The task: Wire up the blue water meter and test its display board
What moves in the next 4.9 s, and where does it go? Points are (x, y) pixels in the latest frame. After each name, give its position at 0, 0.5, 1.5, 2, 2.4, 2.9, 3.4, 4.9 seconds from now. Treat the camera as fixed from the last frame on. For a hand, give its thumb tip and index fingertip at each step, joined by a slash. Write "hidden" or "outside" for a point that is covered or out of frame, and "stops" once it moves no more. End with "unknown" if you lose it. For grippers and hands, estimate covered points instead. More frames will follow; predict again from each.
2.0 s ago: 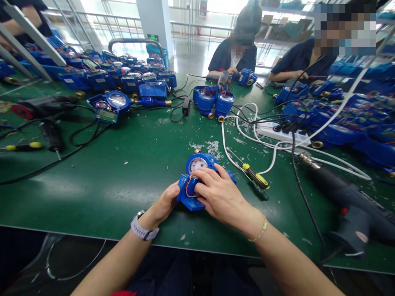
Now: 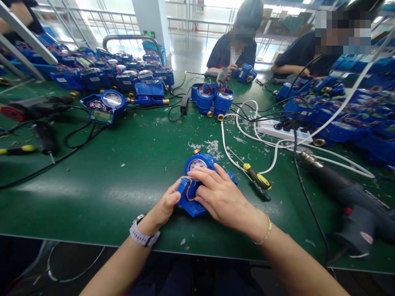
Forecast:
blue display board module with wires: (188, 197) (187, 196) (186, 196) (187, 197) (188, 195) (186, 194) (186, 196) (187, 205)
left hand: (180, 191)/(194, 180) (181, 192)/(196, 179) (183, 191)/(195, 179) (178, 195)/(194, 182) (183, 190)/(197, 182) (180, 187)/(196, 189) (181, 189)/(195, 186) (179, 201)/(199, 190)
right hand: (195, 195)/(196, 197) (196, 196)/(195, 196) (196, 193)/(198, 196) (197, 192)/(196, 193) (200, 191)/(196, 193) (192, 193)/(192, 195) (194, 192)/(194, 196) (208, 180)/(202, 181)

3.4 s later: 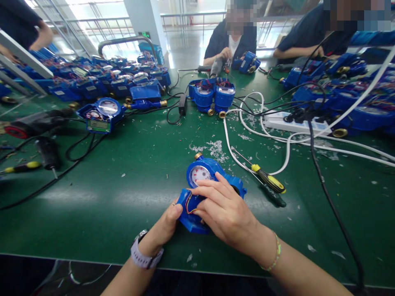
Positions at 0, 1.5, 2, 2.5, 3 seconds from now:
blue water meter with white dial: (207, 183) (206, 186) (208, 188) stops
blue display board module with wires: (188, 210) (189, 223) (188, 237) (198, 248) (199, 244)
left hand: (182, 203)/(199, 196) (180, 219)/(202, 201) (180, 216)/(205, 215) (188, 226)/(212, 222) (185, 228)/(205, 220)
right hand: (196, 209)/(197, 212) (211, 192)/(204, 194) (199, 233)/(204, 222) (206, 229)/(204, 226) (215, 232)/(209, 229)

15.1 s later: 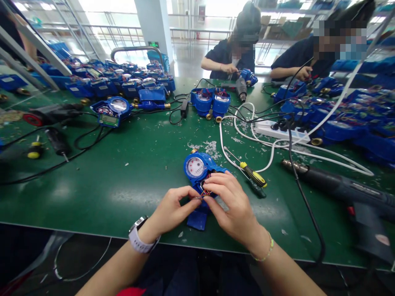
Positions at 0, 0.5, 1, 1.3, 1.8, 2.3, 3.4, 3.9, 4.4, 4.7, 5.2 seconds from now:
blue display board module with wires: (197, 215) (206, 216) (203, 216) (195, 213) (193, 213) (194, 207) hidden hidden hidden hidden hidden
left hand: (200, 200)/(201, 204) (198, 198)/(202, 201) (200, 200)/(200, 199) (198, 203)/(201, 204) (200, 201)/(195, 199) (197, 204)/(197, 210) (193, 206)/(190, 214) (194, 206)/(190, 216) (195, 210)/(190, 218) (195, 206)/(190, 216) (195, 210)/(191, 215)
right hand: (208, 197)/(203, 194) (206, 207)/(202, 199) (206, 200)/(203, 201) (201, 201)/(200, 205) (201, 200)/(202, 204) (201, 206)/(197, 207) (199, 207)/(194, 209) (201, 209)/(196, 212) (202, 210)/(197, 213) (202, 208)/(200, 217) (203, 212)/(200, 216)

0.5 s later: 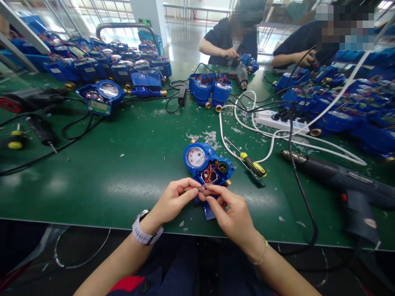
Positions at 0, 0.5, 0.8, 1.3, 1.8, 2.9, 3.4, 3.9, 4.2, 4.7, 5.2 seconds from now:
blue display board module with wires: (208, 206) (205, 206) (197, 203) (195, 203) (196, 198) hidden hidden hidden hidden hidden hidden
left hand: (201, 189)/(203, 191) (202, 190)/(202, 189) (200, 193)/(203, 195) (202, 191)/(197, 189) (199, 195)/(199, 200) (195, 197)/(191, 205) (195, 196)/(192, 207) (197, 200)/(191, 208) (197, 197)/(191, 206) (197, 200)/(192, 205) (197, 201)/(193, 206)
right hand: (208, 197)/(204, 189) (208, 191)/(205, 192) (203, 192)/(202, 195) (204, 190)/(204, 194) (204, 196)/(198, 197) (201, 198)/(196, 199) (203, 199)/(198, 202) (204, 200)/(198, 204) (204, 199)/(202, 207) (204, 202)/(202, 206) (205, 200)/(206, 208)

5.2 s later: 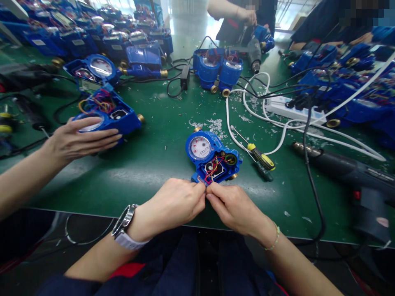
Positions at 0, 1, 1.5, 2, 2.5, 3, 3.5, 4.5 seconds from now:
blue display board module with wires: hidden hidden hidden (205, 196) (213, 199) (205, 201) (200, 203) (209, 201)
left hand: (201, 195)/(196, 199) (203, 193)/(199, 201) (206, 194)/(200, 201) (191, 179)/(186, 190) (210, 191)/(212, 193) (208, 183)/(204, 183) (203, 183)/(203, 168) (207, 189)/(198, 156)
right hand: (209, 194)/(210, 203) (211, 194)/(214, 203) (213, 194)/(217, 202) (219, 192)/(223, 202) (222, 182)/(223, 190) (211, 200)/(213, 195) (210, 194)/(211, 192) (214, 189)/(210, 195)

